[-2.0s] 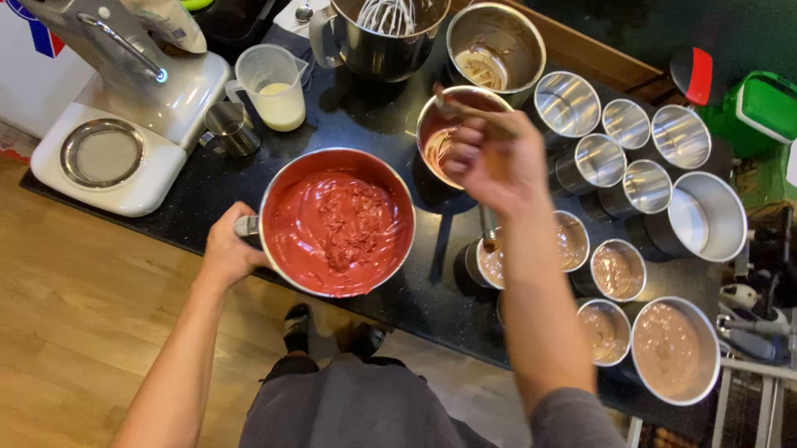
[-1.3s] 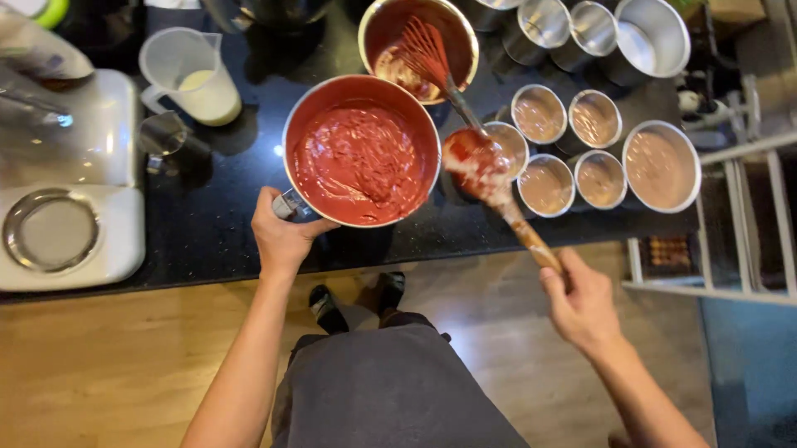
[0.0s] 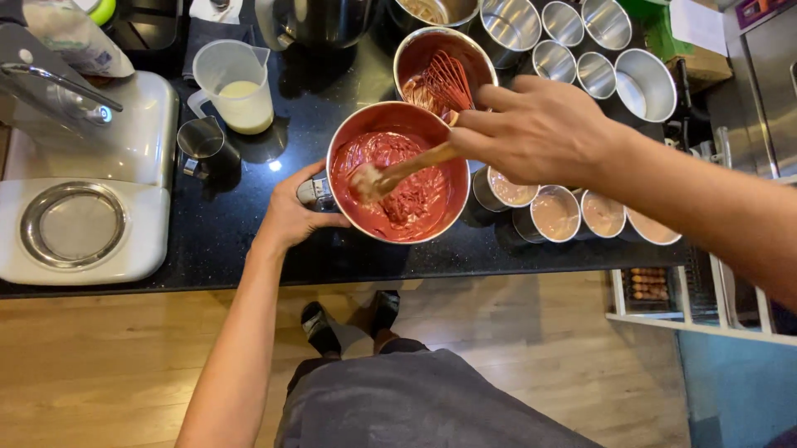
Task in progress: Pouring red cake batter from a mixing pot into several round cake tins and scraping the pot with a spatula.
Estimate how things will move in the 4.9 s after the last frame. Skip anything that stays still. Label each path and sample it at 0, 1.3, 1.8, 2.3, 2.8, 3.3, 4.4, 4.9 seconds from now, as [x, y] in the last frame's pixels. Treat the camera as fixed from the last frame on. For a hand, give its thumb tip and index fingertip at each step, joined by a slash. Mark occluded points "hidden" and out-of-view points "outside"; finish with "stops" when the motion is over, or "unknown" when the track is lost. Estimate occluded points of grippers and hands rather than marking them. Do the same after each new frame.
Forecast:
steel mixing pot with grey handle: [398, 173] [380, 143] [385, 131] [382, 156] [383, 140] [368, 139] [398, 134] [350, 124]
wooden-handled spatula: [417, 163] [387, 168] [410, 140] [407, 171] [408, 169] [407, 137] [433, 176] [390, 119]
left hand: [348, 223]/[330, 163] [389, 233]/[320, 189] [376, 202]/[288, 129] [427, 246]/[328, 222] [394, 223]/[313, 139] [374, 243]/[319, 209] [361, 204]/[302, 108] [380, 243]/[345, 213]
right hand: [478, 146]/[473, 133] [431, 167]/[440, 191] [424, 152]/[433, 149] [438, 165]/[443, 179] [422, 183]/[429, 181] [420, 145]/[441, 147] [441, 179]/[448, 164] [410, 122]/[427, 124]

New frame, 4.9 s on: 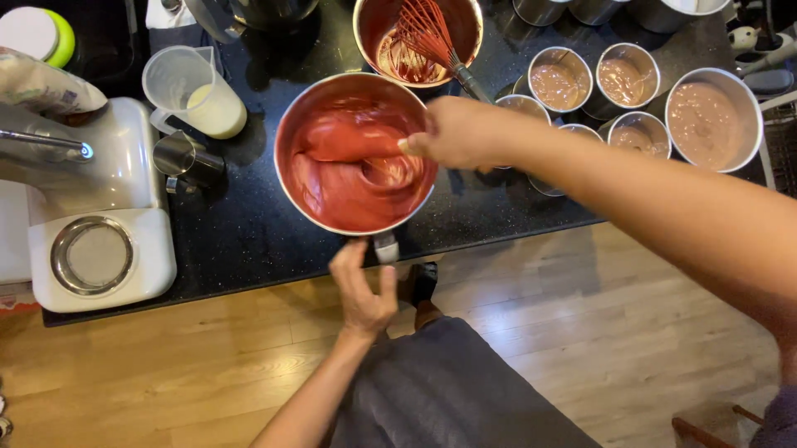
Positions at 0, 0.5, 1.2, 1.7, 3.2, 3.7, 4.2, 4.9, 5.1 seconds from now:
steel mixing pot with grey handle: [356, 154] [340, 147] [390, 161] [399, 143] [370, 160] [376, 176] [388, 165] [397, 189] [408, 193]
wooden-handled spatula: [392, 146] [382, 190] [421, 201] [442, 156] [402, 146] [408, 217] [405, 202] [425, 195] [435, 239]
left hand: [396, 268]/[358, 241] [387, 219]/[277, 170] [411, 249]/[332, 161] [406, 242]/[332, 208] [417, 273]/[362, 246] [413, 248]/[307, 205] [381, 233]/[296, 170] [399, 262]/[321, 210] [420, 269]/[351, 192]
right hand: [411, 147]/[431, 145] [384, 192]/[406, 190] [432, 208]/[446, 201] [447, 167]/[461, 157] [417, 147]/[436, 158] [415, 214]/[429, 222] [389, 205]/[424, 188] [445, 193]/[450, 180] [441, 242]/[449, 241]

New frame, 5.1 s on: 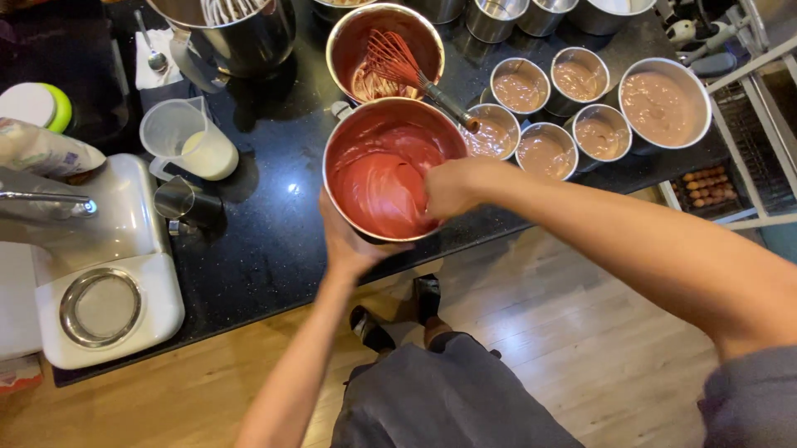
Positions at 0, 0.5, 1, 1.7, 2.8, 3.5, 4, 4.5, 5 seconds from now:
steel mixing pot with grey handle: [395, 171] [388, 166] [381, 172] [382, 176] [391, 242] [579, 227] [739, 101] [648, 32] outside
wooden-handled spatula: [426, 214] [424, 162] [398, 196] [410, 217] [449, 263] outside outside outside outside
left hand: [412, 244]/[339, 174] [341, 240]/[318, 198] [328, 210]/[304, 185] [326, 216]/[319, 191] [321, 262]/[316, 240] [491, 249]/[493, 218] [648, 135]/[628, 117] [635, 96]/[600, 79] outside
right hand: [431, 216]/[440, 216] [433, 162]/[449, 153] [417, 198]/[411, 216] [414, 212]/[427, 221] [470, 260]/[496, 238] outside outside outside outside

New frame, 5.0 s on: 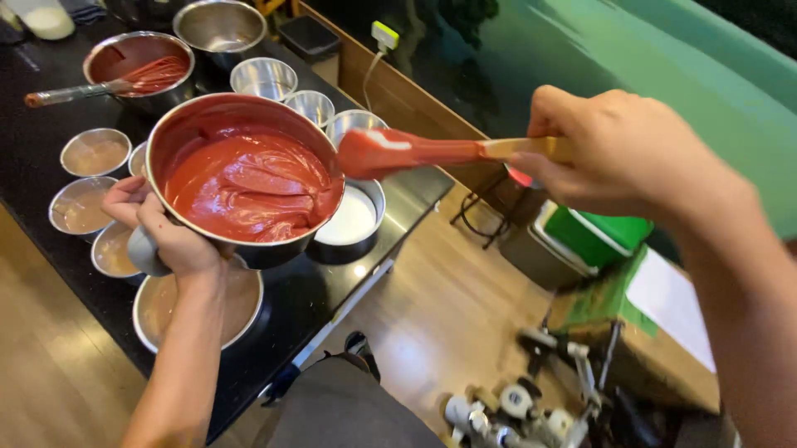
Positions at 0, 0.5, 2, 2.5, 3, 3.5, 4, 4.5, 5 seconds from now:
steel mixing pot with grey handle: [245, 174] [280, 198] [316, 209] [314, 204] [299, 209] [278, 213] [272, 217] [267, 226] [285, 225]
wooden-handled spatula: [455, 151] [349, 114] [383, 163] [374, 168] [398, 185] [410, 190] [400, 219] [404, 215] [397, 159]
left hand: [153, 194]/[140, 183] [211, 263]/[220, 235] [293, 246]/[241, 233] [290, 247]/[240, 233] [280, 253]/[228, 239] [263, 264]/[212, 256] [254, 275]/[206, 269] [249, 292]/[200, 285] [263, 285]/[212, 276]
right hand: [513, 162]/[548, 142] [421, 110]/[432, 90] [426, 138]/[434, 123] [412, 156]/[420, 139] [435, 160]/[441, 147] [455, 166]/[462, 151] [430, 197]/[426, 192] [432, 196]/[430, 187] [442, 140]/[452, 123]

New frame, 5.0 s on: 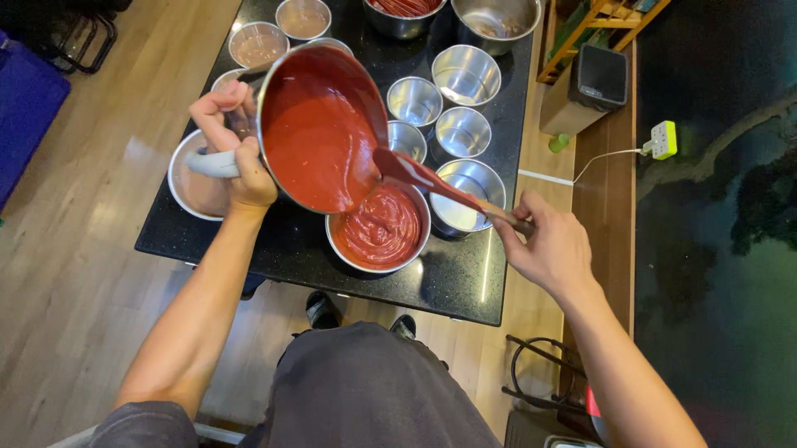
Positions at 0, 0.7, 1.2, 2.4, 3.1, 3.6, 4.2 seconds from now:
steel mixing pot with grey handle: [319, 128] [346, 133] [325, 111] [316, 116] [313, 144] [344, 145] [345, 112]
wooden-handled spatula: [451, 190] [436, 221] [424, 228] [426, 235] [448, 224] stops
left hand: [253, 142]/[231, 96] [292, 139]/[278, 92] [284, 124]/[257, 84] [231, 122]/[218, 85] [227, 131]/[214, 86] [276, 119]/[276, 73] [294, 126]/[273, 81]
right hand: [497, 222]/[522, 222] [479, 250]/[500, 252] [475, 255]/[484, 256] [457, 259]/[470, 255] [494, 254]/[513, 249] [492, 246]/[510, 240] [503, 250]/[528, 251]

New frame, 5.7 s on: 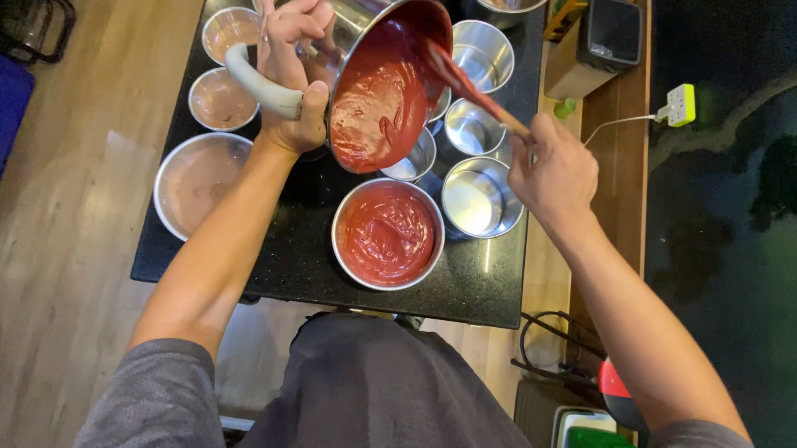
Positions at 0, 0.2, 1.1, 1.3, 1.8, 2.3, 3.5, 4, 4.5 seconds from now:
steel mixing pot with grey handle: [376, 77] [381, 75] [381, 79] [379, 82] [371, 79] [366, 78] [342, 70] [341, 68] [336, 63]
wooden-handled spatula: [479, 100] [474, 118] [467, 109] [462, 140] [453, 157] [451, 131] [450, 171] [434, 172] [452, 181]
left hand: [322, 78]/[316, 28] [334, 80]/[319, 34] [336, 83]/[322, 40] [336, 84]/[322, 40] [323, 75]/[306, 34] [318, 74]/[304, 33] [294, 65]/[273, 29] [281, 71]/[258, 28] [281, 70]/[256, 30]
right hand: [513, 141]/[534, 144] [506, 156]/[526, 160] [497, 143]/[517, 146] [491, 173]/[511, 175] [490, 191]/[510, 195] [489, 166]/[507, 166] [485, 194]/[505, 192] [440, 174]/[472, 174] [492, 204]/[516, 206]

